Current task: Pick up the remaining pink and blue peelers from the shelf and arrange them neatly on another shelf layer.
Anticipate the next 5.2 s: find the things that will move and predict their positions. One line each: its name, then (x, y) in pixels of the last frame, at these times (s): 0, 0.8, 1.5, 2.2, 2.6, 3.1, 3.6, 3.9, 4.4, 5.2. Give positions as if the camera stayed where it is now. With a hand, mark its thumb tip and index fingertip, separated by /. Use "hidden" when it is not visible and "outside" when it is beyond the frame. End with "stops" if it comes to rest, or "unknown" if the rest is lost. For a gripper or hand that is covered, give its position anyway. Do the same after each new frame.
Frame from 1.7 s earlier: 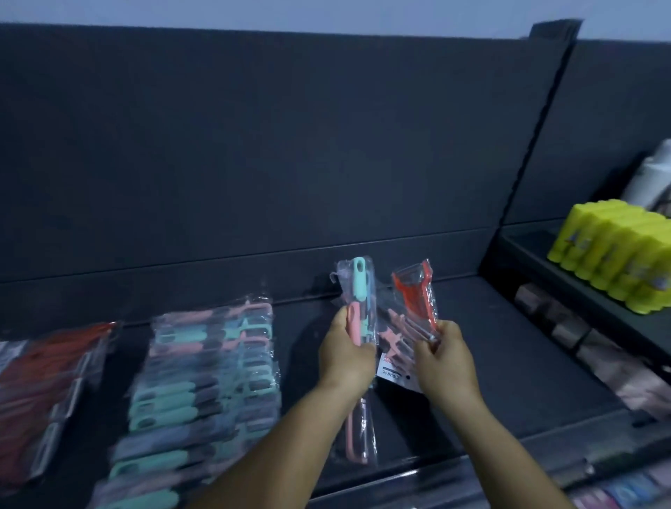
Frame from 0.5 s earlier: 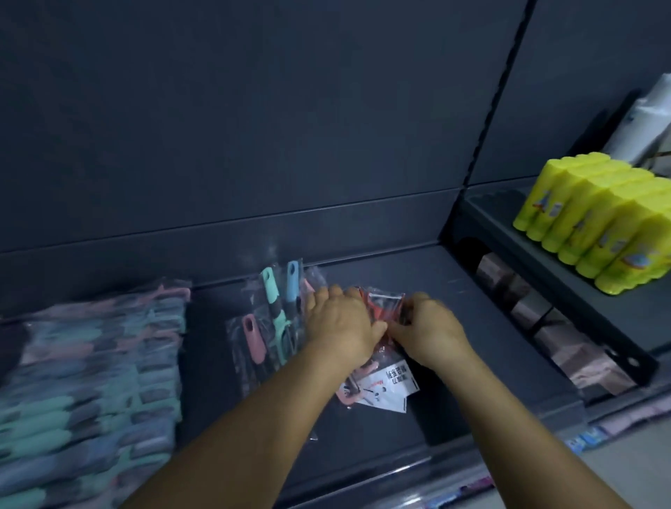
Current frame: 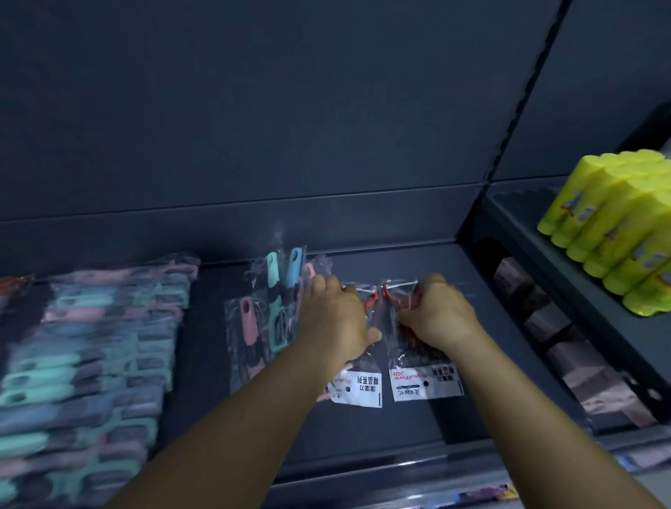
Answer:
orange peeler in labeled bag: (365, 315) (375, 296) (236, 245) outside outside outside outside outside outside hidden
orange peeler in labeled bag: (411, 325) (415, 309) (261, 235) outside outside outside outside outside outside hidden
pink peeler in clear bag: (251, 336) (251, 336) (251, 336) (251, 336) (251, 336) (251, 336) (251, 336) (251, 336) (251, 336) (276, 355)
mint green peeler in clear bag: (275, 299) (275, 299) (275, 299) (275, 299) (275, 299) (275, 299) (275, 299) (275, 299) (275, 299) (292, 299)
left hand: (382, 325)/(345, 288) (383, 303)/(367, 294) (261, 246)/(252, 254) outside outside outside outside outside (66, 393)/(79, 324) (273, 331)/(274, 309)
right hand: (399, 307)/(424, 292) (411, 277)/(408, 285) (272, 237)/(260, 254) outside outside outside outside outside (88, 390)/(112, 335) (326, 338)/(305, 324)

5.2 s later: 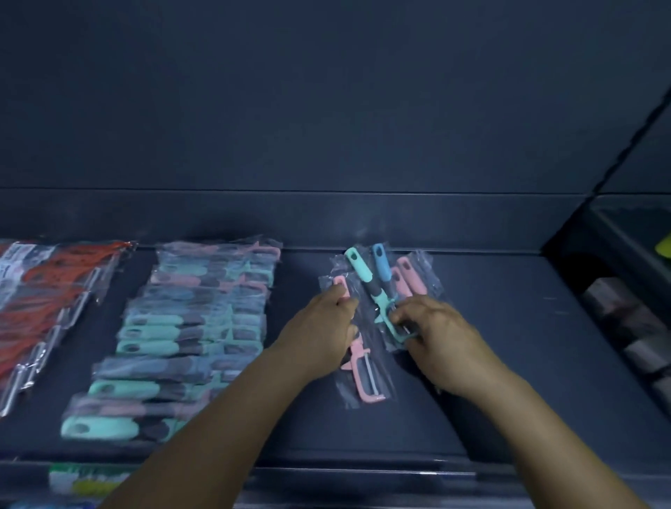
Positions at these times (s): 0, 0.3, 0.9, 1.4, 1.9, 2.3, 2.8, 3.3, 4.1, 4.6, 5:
pink peeler in clear bag: (354, 344) (361, 337) (367, 343) (401, 339) (374, 294) (388, 315) (391, 323) stops
mint green peeler in clear bag: (374, 292) (377, 299) (379, 306) (380, 307) (358, 276) (339, 281) stops
blue peeler in clear bag: (384, 271) (384, 271) (380, 270) hidden hidden hidden (324, 247) stops
pink peeler in clear bag: (402, 285) (415, 319) (403, 297) (381, 283) (361, 271) (375, 281) (366, 286) (371, 288) (370, 275) (358, 260) (358, 257)
pink peeler in clear bag: (414, 279) (418, 285) (411, 283) (377, 270) (347, 258) (378, 264) (376, 267) (380, 269) (371, 261) (360, 252) (362, 244)
left hand: (357, 321)/(355, 299) (367, 315)/(352, 303) (350, 307)/(399, 281) (383, 330)/(404, 274) (377, 301)/(353, 256) (369, 273)/(365, 256) (360, 271)/(362, 264) (330, 288)/(375, 266) (365, 286)/(365, 268) (332, 267)/(341, 260) (334, 261)/(344, 256)
right hand: (410, 335)/(389, 318) (418, 316)/(423, 285) (395, 354)/(408, 290) (395, 342)/(394, 285) (398, 293)/(387, 245) (415, 295)/(413, 289) (408, 300)/(405, 293) (424, 308)/(410, 279) (427, 280)/(410, 270) (398, 276)/(383, 258) (399, 272)/(392, 253)

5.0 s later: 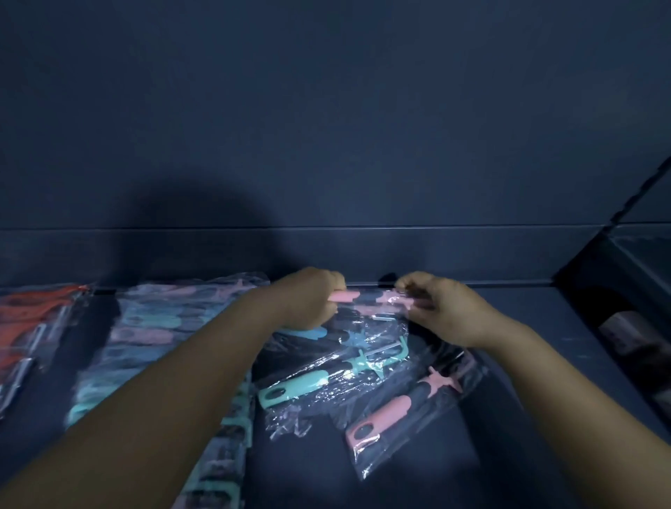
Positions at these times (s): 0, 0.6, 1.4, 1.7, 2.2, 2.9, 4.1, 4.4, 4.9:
pink peeler in clear bag: (411, 400) (411, 400) (411, 400) (411, 400) (411, 400) (411, 400) (411, 400) (423, 427) (429, 433)
mint green peeler in clear bag: (335, 373) (335, 373) (335, 373) (335, 373) (347, 388) (352, 379) (372, 379) (367, 359) (375, 361)
blue peeler in clear bag: (327, 336) (327, 336) (327, 336) (327, 336) (361, 360) (350, 350) (380, 378) stops
pink peeler in clear bag: (369, 310) (369, 310) (360, 306) (358, 298) (363, 308) (349, 301) (352, 315) stops
pink peeler in clear bag: (367, 298) (358, 288) (357, 285) (345, 290) stops
left hand: (331, 303)/(341, 296) (316, 286)/(320, 290) (330, 292)/(334, 273) (331, 298)/(341, 278) (336, 332)/(350, 305) (327, 334)/(335, 318) (342, 379)/(367, 359) (339, 360)/(356, 346) (352, 374)/(359, 358)
right hand: (404, 314)/(395, 292) (404, 277)/(403, 277) (394, 301)/(388, 302) (397, 285)/(406, 283) (410, 379)/(409, 377) (394, 291)/(393, 295) (419, 348)/(418, 349) (460, 403)/(440, 382) (471, 442)/(447, 405)

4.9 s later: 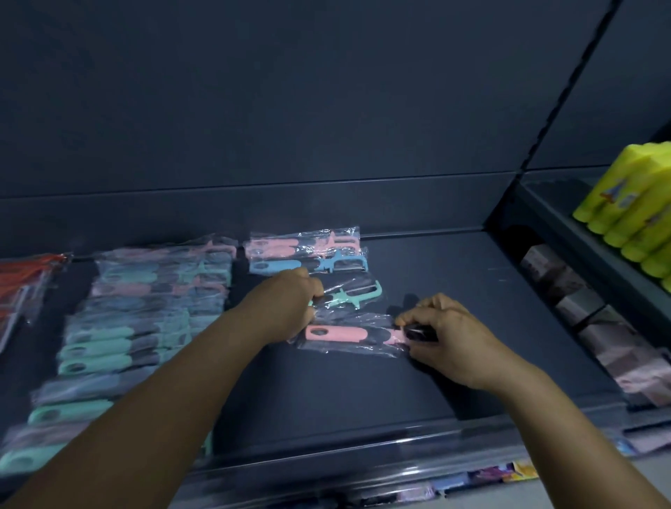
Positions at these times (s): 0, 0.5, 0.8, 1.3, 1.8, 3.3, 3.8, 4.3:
pink peeler in clear bag: (372, 336) (363, 321) (366, 318) (360, 310) (343, 337) (315, 281) (314, 282) (262, 281)
mint green peeler in clear bag: (333, 298) (335, 276) (330, 280) (331, 272) (326, 287) (299, 269) (301, 272) hidden
left hand: (312, 306)/(319, 295) (306, 272)/(318, 271) (298, 264)/(319, 255) (345, 297)/(336, 271) (295, 288)/(297, 284) (299, 285)/(291, 240) (292, 279)/(288, 244) (225, 285)/(213, 249)
right hand: (410, 346)/(391, 321) (417, 325)/(377, 301) (428, 315)/(384, 294) (407, 310)/(382, 293) (393, 330)/(368, 316) (336, 278)/(354, 236) (347, 275)/(354, 240) (260, 273)/(258, 246)

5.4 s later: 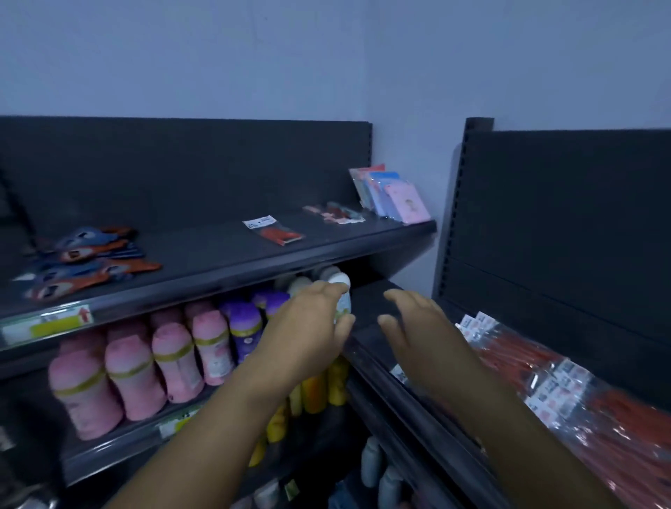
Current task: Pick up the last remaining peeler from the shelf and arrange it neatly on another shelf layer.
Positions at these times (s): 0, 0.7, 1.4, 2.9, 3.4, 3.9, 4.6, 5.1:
orange peeler with white header card: (276, 232) (273, 221) (311, 194) (347, 208) (499, 367) outside hidden hidden
orange peeler with white header card: (338, 216) (338, 216) (338, 212) (368, 229) (524, 404) outside hidden hidden
blue peeler in clear bag: hidden (342, 196) (333, 200) (379, 202) (564, 363) outside hidden hidden
pink peeler in clear bag: (319, 212) (319, 212) (333, 220) (338, 198) (490, 330) outside hidden hidden
left hand: (354, 307)/(352, 273) (310, 230)/(294, 235) (329, 206)/(306, 200) (355, 225)/(354, 222) (504, 394)/(513, 385) outside unknown
right hand: (381, 309)/(382, 282) (337, 220)/(337, 212) (343, 200)/(349, 202) (374, 221)/(369, 211) (541, 393)/(534, 372) outside unknown

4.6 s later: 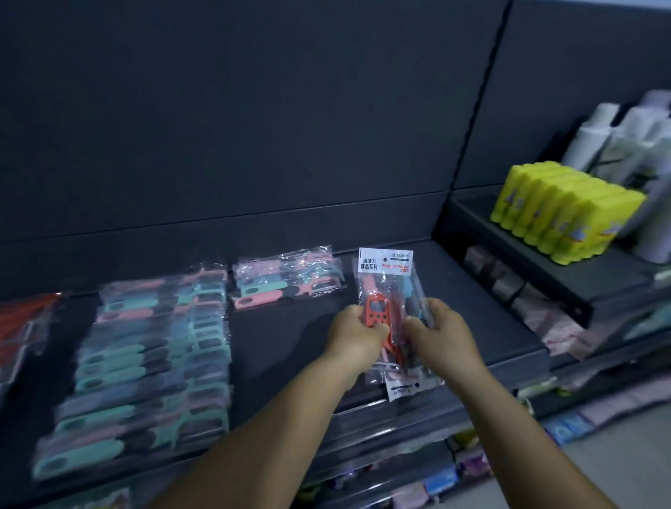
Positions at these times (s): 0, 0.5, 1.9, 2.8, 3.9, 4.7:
orange peeler with white header card: (380, 313) (368, 314) (356, 296) (356, 264) outside outside
orange peeler with white header card: (398, 336) (394, 347) (371, 350) (409, 289) outside outside
blue peeler in clear bag: (412, 299) (393, 307) (433, 312) (433, 312) hidden hidden
pink peeler in clear bag: (369, 287) (354, 293) (336, 328) (336, 328) (336, 328) hidden
left hand: (384, 324)/(384, 319) (373, 319)/(361, 318) (343, 291)/(337, 278) (355, 278)/(343, 262) outside outside
right hand: (410, 319)/(406, 317) (400, 315)/(396, 320) (374, 323)/(387, 304) (406, 286)/(404, 283) outside outside

